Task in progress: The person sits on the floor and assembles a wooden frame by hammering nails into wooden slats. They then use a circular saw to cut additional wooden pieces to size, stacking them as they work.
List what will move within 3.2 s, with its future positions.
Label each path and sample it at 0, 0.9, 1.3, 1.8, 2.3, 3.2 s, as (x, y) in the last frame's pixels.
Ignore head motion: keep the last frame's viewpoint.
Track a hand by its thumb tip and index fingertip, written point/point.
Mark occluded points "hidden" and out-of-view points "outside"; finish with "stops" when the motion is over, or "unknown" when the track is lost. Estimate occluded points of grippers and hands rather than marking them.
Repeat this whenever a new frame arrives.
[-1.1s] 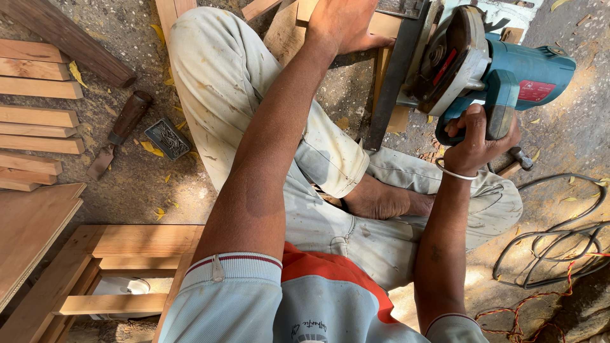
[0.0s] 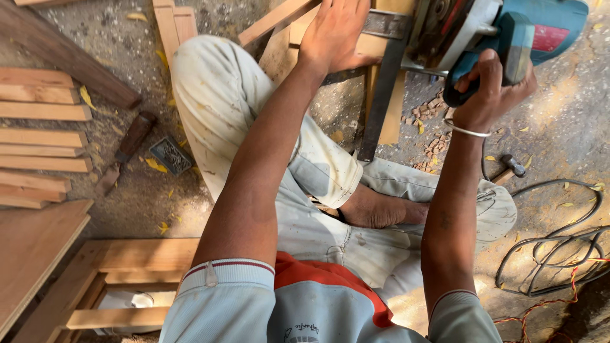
teal circular saw: (494, 36) (604, 100) outside stops
black metal try square: (389, 72) (389, 72) (389, 72) (388, 49) (530, 85) (394, 44)
short light wooden slat: hidden (351, 40) (348, 36) (358, 33) (332, 13) (361, 33)
right hand: (496, 51)/(495, 63) (591, 133)/(577, 132) (568, 146)/(539, 136) (369, 94)/(386, 89) (477, 101)/(481, 108) (373, 87)/(386, 82)

